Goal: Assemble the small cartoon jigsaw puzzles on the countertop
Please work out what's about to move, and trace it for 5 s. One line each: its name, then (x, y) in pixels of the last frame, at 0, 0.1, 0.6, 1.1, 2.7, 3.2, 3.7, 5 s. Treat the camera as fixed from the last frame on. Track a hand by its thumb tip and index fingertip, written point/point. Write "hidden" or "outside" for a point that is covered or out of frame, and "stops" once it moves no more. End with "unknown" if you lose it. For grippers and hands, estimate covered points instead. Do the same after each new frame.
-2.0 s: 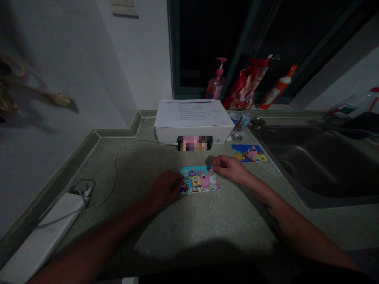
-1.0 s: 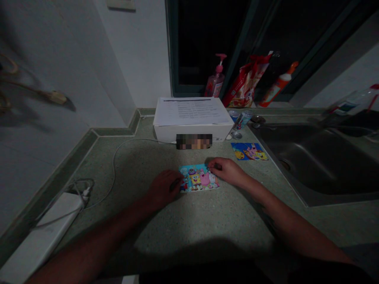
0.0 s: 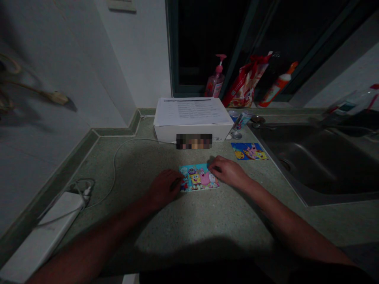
small jigsaw piece: hidden hidden (227, 170) (223, 170) (205, 171) (205, 170) (206, 168) hidden
left hand: (179, 181)/(184, 181) (179, 181)/(183, 181) (177, 177)/(182, 179) (181, 181)/(186, 182) (198, 175)/(203, 175) (203, 177)/(206, 178) (196, 172)/(200, 174) (196, 173)/(199, 176)
right hand: (212, 169)/(210, 172) (213, 169)/(211, 172) (230, 169)/(227, 170) (225, 172)/(224, 173) (204, 173)/(206, 171) unknown

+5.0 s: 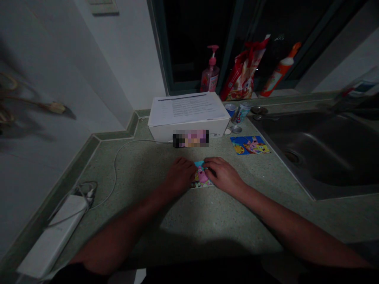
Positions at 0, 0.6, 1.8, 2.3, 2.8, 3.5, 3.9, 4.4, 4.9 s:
turquoise SpongeBob jigsaw puzzle: (199, 174) (199, 174) (199, 174) (199, 174) (197, 174) (191, 167) stops
dark blue SpongeBob and Patrick jigsaw puzzle: (250, 144) (250, 144) (247, 146) (248, 145) (248, 145) (251, 155) (253, 162) (232, 177) (229, 189)
left hand: (194, 171)/(196, 174) (195, 174)/(200, 176) (159, 159)/(160, 159) (161, 161)/(165, 160) (186, 191)/(192, 175) (181, 182)/(185, 170) (180, 179)/(183, 169) stops
right hand: (207, 170)/(200, 170) (207, 170)/(200, 170) (243, 139)/(242, 138) (238, 145)/(241, 144) (235, 142)/(237, 139) unknown

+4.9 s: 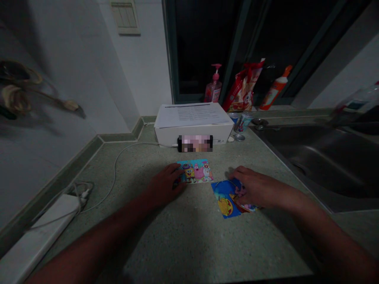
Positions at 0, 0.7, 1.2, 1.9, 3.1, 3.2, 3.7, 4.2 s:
turquoise SpongeBob jigsaw puzzle: (194, 171) (195, 171) (199, 171) (198, 171) (243, 155) (248, 154) stops
dark blue SpongeBob and Patrick jigsaw puzzle: (236, 196) (238, 197) (234, 201) (223, 211) (227, 206) (226, 205) (224, 204) (221, 201)
left hand: (184, 183)/(186, 173) (183, 185)/(189, 178) (184, 189)/(192, 182) (215, 267)/(227, 247) (209, 267)/(222, 238) (209, 265)/(222, 238) (210, 254)/(217, 233) (208, 233)/(213, 217)
right hand: (239, 200)/(229, 185) (238, 189)/(236, 178) (236, 190)/(232, 181) (196, 190)/(184, 186) (229, 167)/(227, 166) (234, 164)/(232, 164) unknown

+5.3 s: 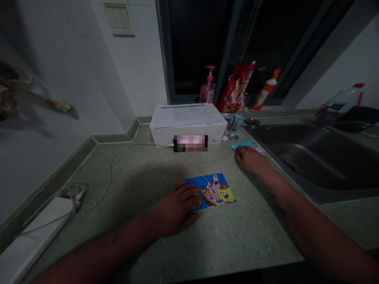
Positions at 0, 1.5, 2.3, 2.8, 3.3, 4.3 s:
dark blue SpongeBob and Patrick jigsaw puzzle: (210, 191) (198, 181) stops
left hand: (197, 217)/(202, 206) (188, 193)/(191, 188) (190, 195)/(192, 184) (189, 195)/(193, 186) stops
right hand: (237, 153)/(238, 151) (201, 178)/(196, 170) (202, 180)/(195, 171) (201, 179)/(196, 169) (203, 176)/(196, 169) (204, 170)/(196, 170)

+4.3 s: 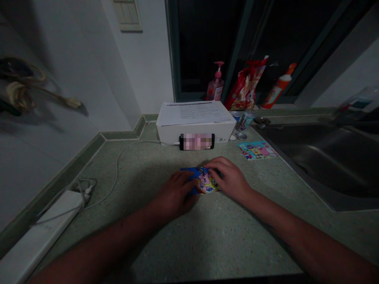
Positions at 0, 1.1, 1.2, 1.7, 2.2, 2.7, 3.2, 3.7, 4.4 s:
left hand: (194, 196)/(201, 186) (194, 194)/(204, 178) (193, 193)/(202, 176) (194, 195)/(205, 180) (194, 194)/(205, 181) (193, 192)/(203, 176) (191, 194)/(203, 181) (193, 193)/(196, 176) (192, 190)/(199, 184)
right hand: (211, 170)/(202, 170) (207, 178)/(197, 176) (207, 178)/(197, 176) (207, 175)/(200, 177) (205, 176)/(199, 178) (205, 177)/(201, 178) (204, 176)/(196, 175) (197, 190)/(190, 175) (198, 197)/(187, 180)

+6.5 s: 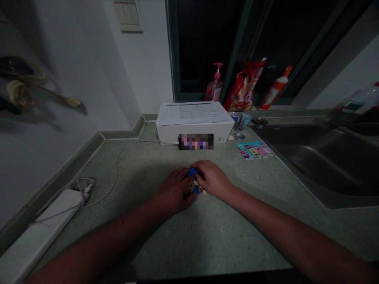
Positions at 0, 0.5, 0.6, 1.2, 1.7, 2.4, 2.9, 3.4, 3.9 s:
left hand: (193, 193)/(195, 180) (194, 193)/(196, 179) (194, 193)/(197, 180) (193, 193)/(199, 181) (193, 192)/(199, 180) (194, 194)/(202, 182) (195, 194)/(201, 182) (194, 194)/(199, 182) (195, 192)/(201, 185)
right hand: (197, 175)/(189, 170) (197, 173)/(190, 166) (196, 173)/(190, 166) (197, 171)/(189, 167) (197, 177)/(188, 170) (198, 173)/(191, 168) (196, 174)/(191, 168) (197, 171)/(193, 167) (200, 191)/(189, 176)

